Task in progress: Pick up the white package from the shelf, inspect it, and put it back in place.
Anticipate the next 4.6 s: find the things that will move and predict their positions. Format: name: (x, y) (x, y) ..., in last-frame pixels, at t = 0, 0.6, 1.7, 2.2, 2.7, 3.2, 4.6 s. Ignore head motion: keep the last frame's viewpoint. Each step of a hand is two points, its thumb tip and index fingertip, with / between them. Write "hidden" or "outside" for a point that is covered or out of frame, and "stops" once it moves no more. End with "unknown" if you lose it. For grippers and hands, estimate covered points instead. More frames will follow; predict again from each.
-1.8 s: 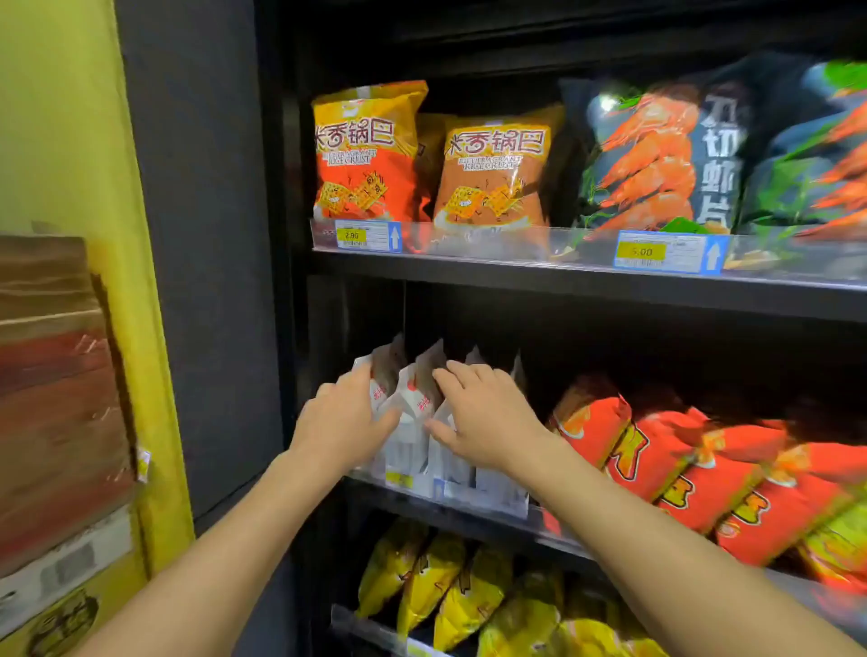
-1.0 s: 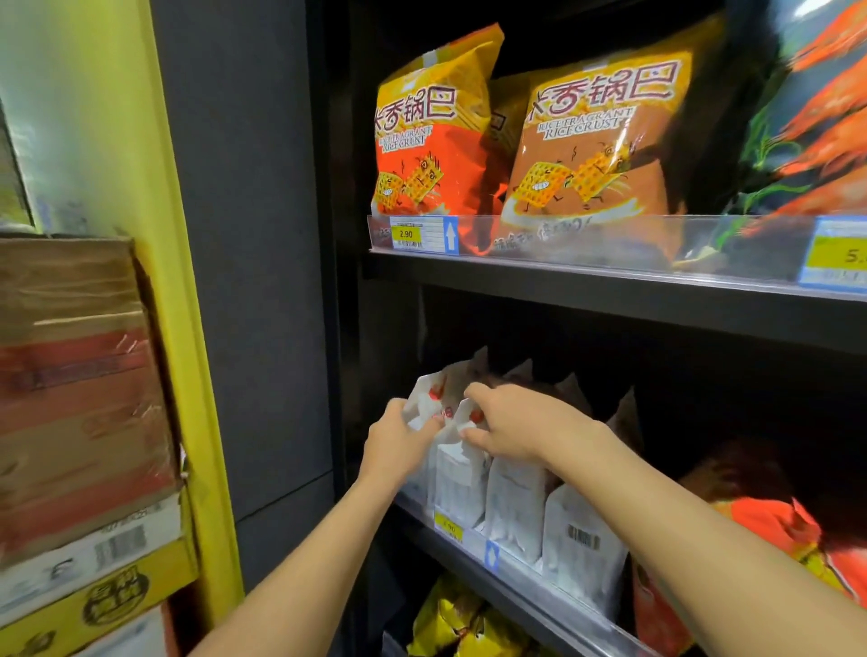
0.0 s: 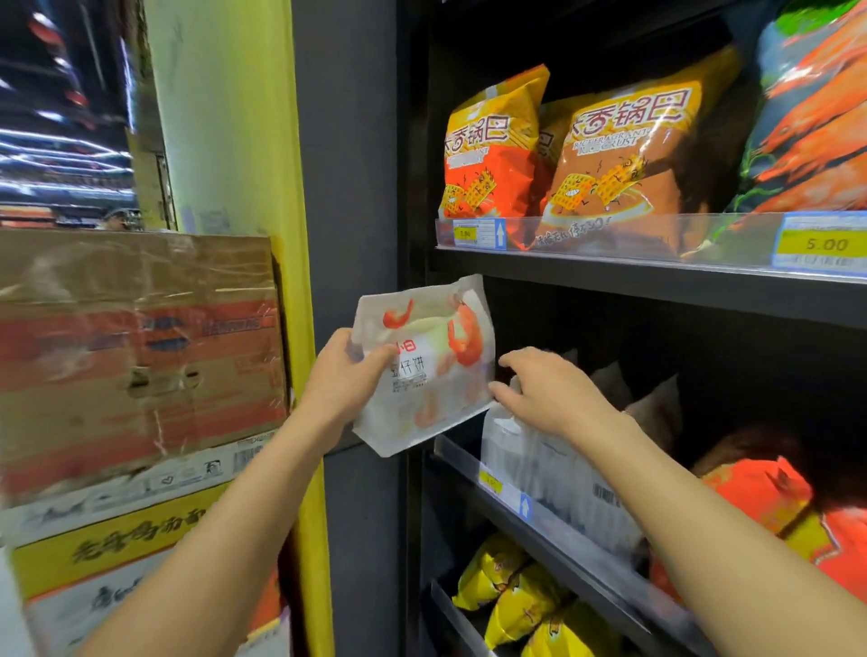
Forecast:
white shrimp cracker package: (425, 363) (358, 405) (332, 382) (364, 386) (361, 368) (331, 377) (362, 346)
left hand: (393, 348)/(381, 343) (240, 335)/(301, 364) (267, 391)/(296, 390) (301, 347)/(323, 362) (377, 373)/(359, 342) (348, 408)/(318, 363) (333, 392)/(299, 345)
right hand: (487, 383)/(496, 358) (413, 389)/(411, 385) (416, 346)/(394, 358) (427, 350)/(411, 359) (378, 376)/(413, 349) (390, 398)/(384, 372) (459, 388)/(465, 349)

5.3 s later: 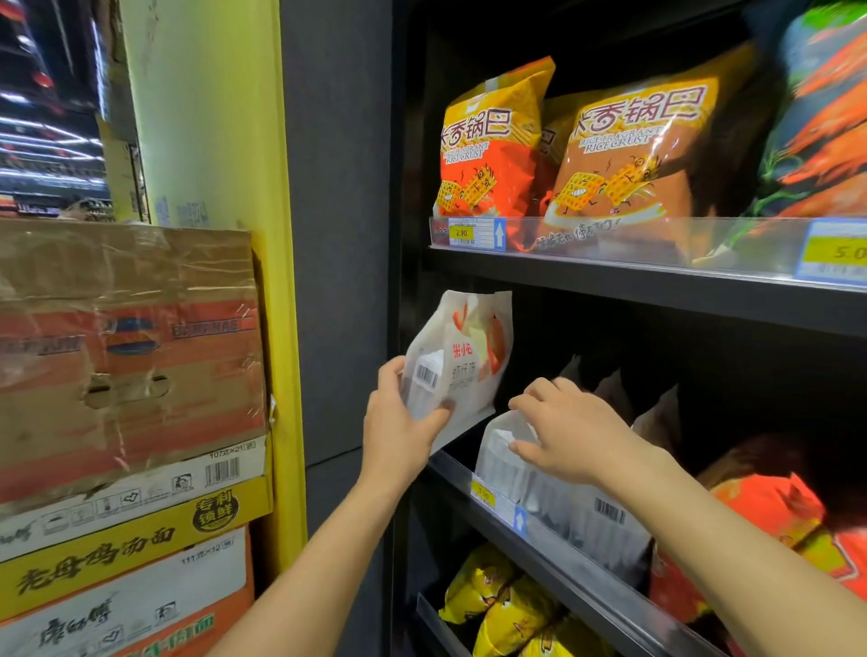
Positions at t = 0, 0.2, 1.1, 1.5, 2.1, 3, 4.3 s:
white shrimp cracker package: (458, 366) (479, 374) (483, 394) (481, 403) stops
white shrimp cracker package: (508, 461) (508, 461) (508, 461) (508, 461) (529, 423) (494, 408) (306, 557)
left hand: (452, 402)/(413, 359) (474, 406)/(440, 367) (494, 434)/(449, 398) (504, 438)/(472, 393) (544, 455)/(491, 405) (474, 423)/(441, 369) (145, 552)/(211, 534)
right hand: (505, 436)/(505, 390) (508, 436)/(507, 390) (518, 442)/(511, 396) (520, 440)/(510, 369) (564, 456)/(559, 409) (556, 445)/(551, 393) (397, 575)/(390, 555)

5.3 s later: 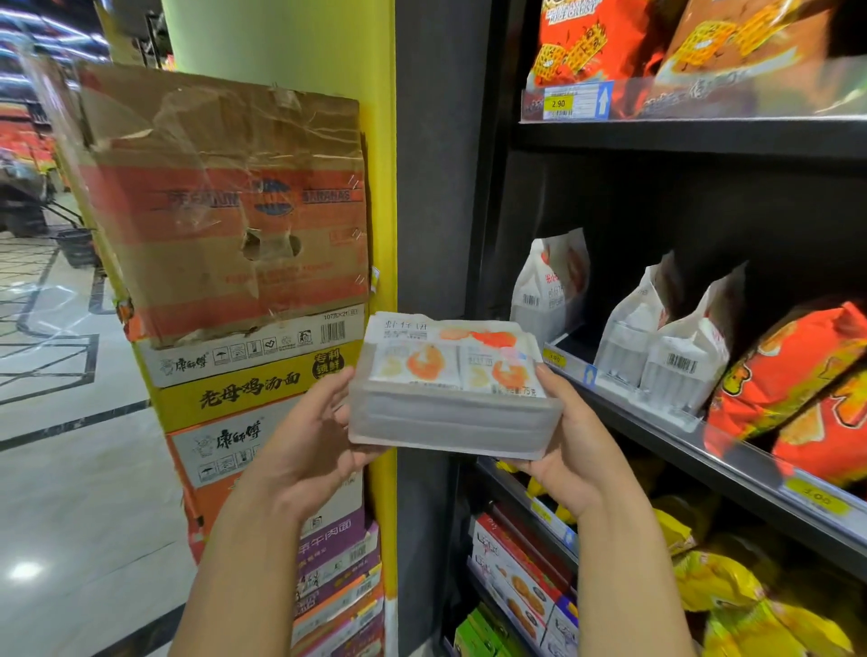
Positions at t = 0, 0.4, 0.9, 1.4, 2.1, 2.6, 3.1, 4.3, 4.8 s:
white shrimp cracker package: (454, 383) (462, 359) (431, 346) (452, 338) (444, 357) (463, 333) (491, 284) (593, 292) (591, 292)
left hand: (359, 374)/(381, 378) (380, 360)/(373, 335) (485, 408)/(412, 341) (447, 416)/(430, 358) (382, 370)/(388, 364) (416, 378)/(405, 349) (474, 328)/(440, 299) (598, 324)/(557, 296) (620, 320)/(576, 287)
right hand: (532, 366)/(508, 365) (516, 382)/(511, 368) (491, 378)/(467, 360) (516, 372)/(496, 366) (533, 356)/(503, 357) (543, 340)/(517, 336) (606, 302)/(608, 253) (663, 349)/(662, 302) (680, 327)/(674, 265)

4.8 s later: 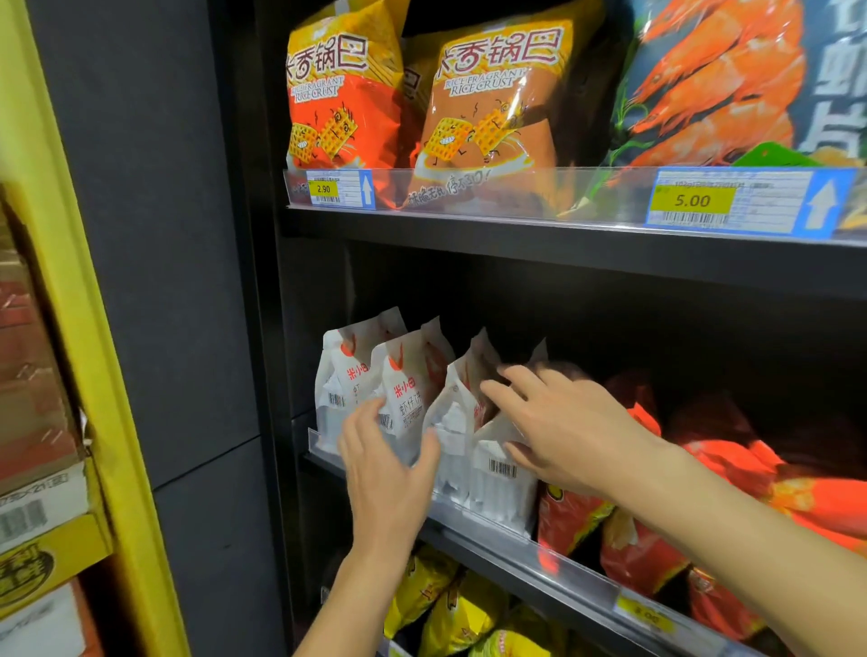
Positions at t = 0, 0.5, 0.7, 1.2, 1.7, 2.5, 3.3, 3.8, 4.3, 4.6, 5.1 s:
white shrimp cracker package: (458, 413) (467, 404) (470, 399) (421, 399) (214, 485) outside outside outside outside outside outside
left hand: (433, 429)/(382, 395) (489, 441)/(426, 396) (474, 436)/(432, 392) (425, 423)/(368, 371) (167, 512)/(107, 466) outside outside outside outside outside outside
right hand: (491, 436)/(474, 364) (562, 484)/(553, 426) (554, 483)/(547, 428) (485, 429)/(480, 370) (329, 459)/(349, 409) (227, 564)/(230, 553) (164, 589)/(183, 578) (230, 595)/(218, 574) outside/(103, 615) outside (217, 627)/(179, 609)

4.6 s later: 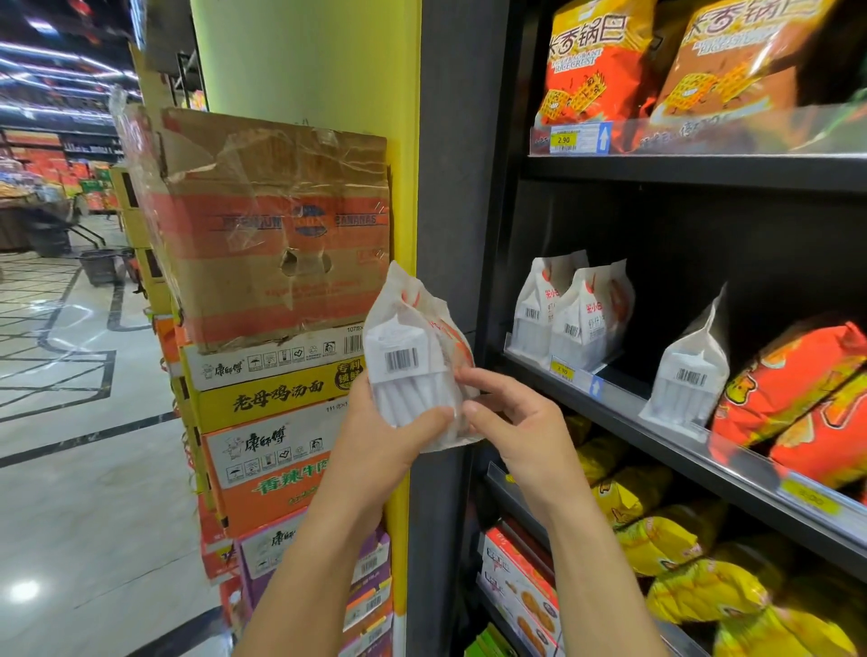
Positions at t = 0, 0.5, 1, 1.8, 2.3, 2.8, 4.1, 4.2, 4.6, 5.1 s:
white shrimp cracker package: (417, 359) (428, 360) (426, 347) (467, 351) (527, 294) (614, 290) (634, 328) stops
white shrimp cracker package: (691, 373) (691, 373) (691, 373) (691, 373) (691, 373) (691, 373) (691, 373) (691, 373) (703, 350) (731, 315)
left hand: (462, 405)/(404, 357) (392, 412)/(385, 368) (378, 405)/(384, 382) (407, 365)/(412, 359) (502, 335)/(472, 301) (614, 331)/(572, 289) (682, 351)/(645, 314) (715, 362)/(668, 317) (724, 383)/(664, 324) (752, 347)/(697, 291)
right hand: (469, 404)/(462, 369) (516, 374)/(487, 369) (485, 376)/(493, 341) (540, 348)/(518, 356) (636, 323)/(638, 290) (699, 355)/(687, 312) (729, 359)/(720, 301) (752, 363)/(747, 323) (816, 387)/(809, 367) (784, 364)/(768, 327)

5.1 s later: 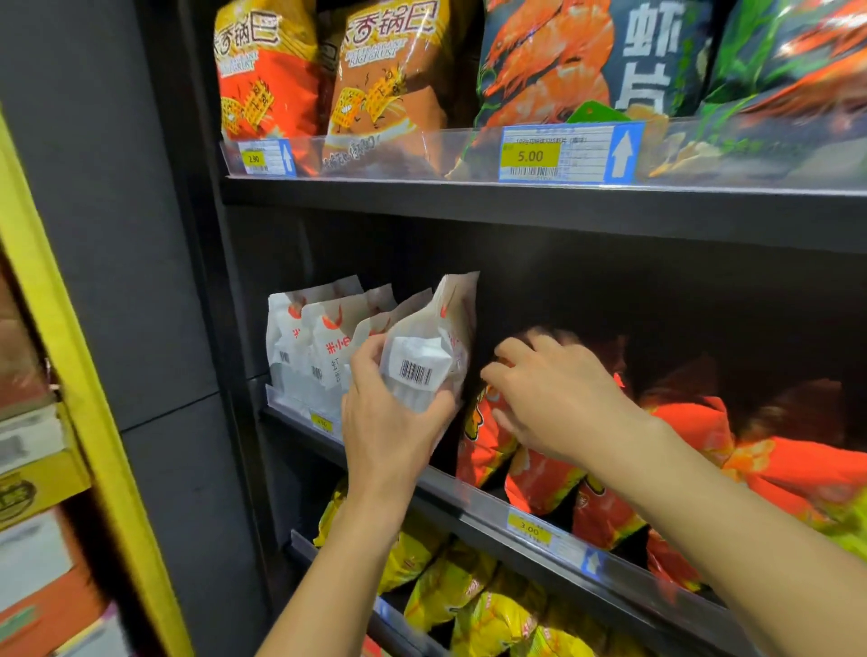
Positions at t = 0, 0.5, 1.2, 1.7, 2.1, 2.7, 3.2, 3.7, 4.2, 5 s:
white shrimp cracker package: (429, 355) (295, 404) (97, 583) outside outside outside outside outside (40, 639) (171, 455)
left hand: (454, 386)/(391, 333) (260, 443)/(157, 403) outside/(6, 646) outside outside outside outside outside outside (104, 601)/(94, 512)
right hand: (486, 398)/(476, 357) (385, 403)/(405, 360) (215, 538)/(202, 562) (161, 632)/(165, 612) (252, 639)/(229, 629) outside/(131, 624) outside/(186, 622) (208, 628)/(194, 608) outside/(188, 573) (327, 479)/(325, 392)

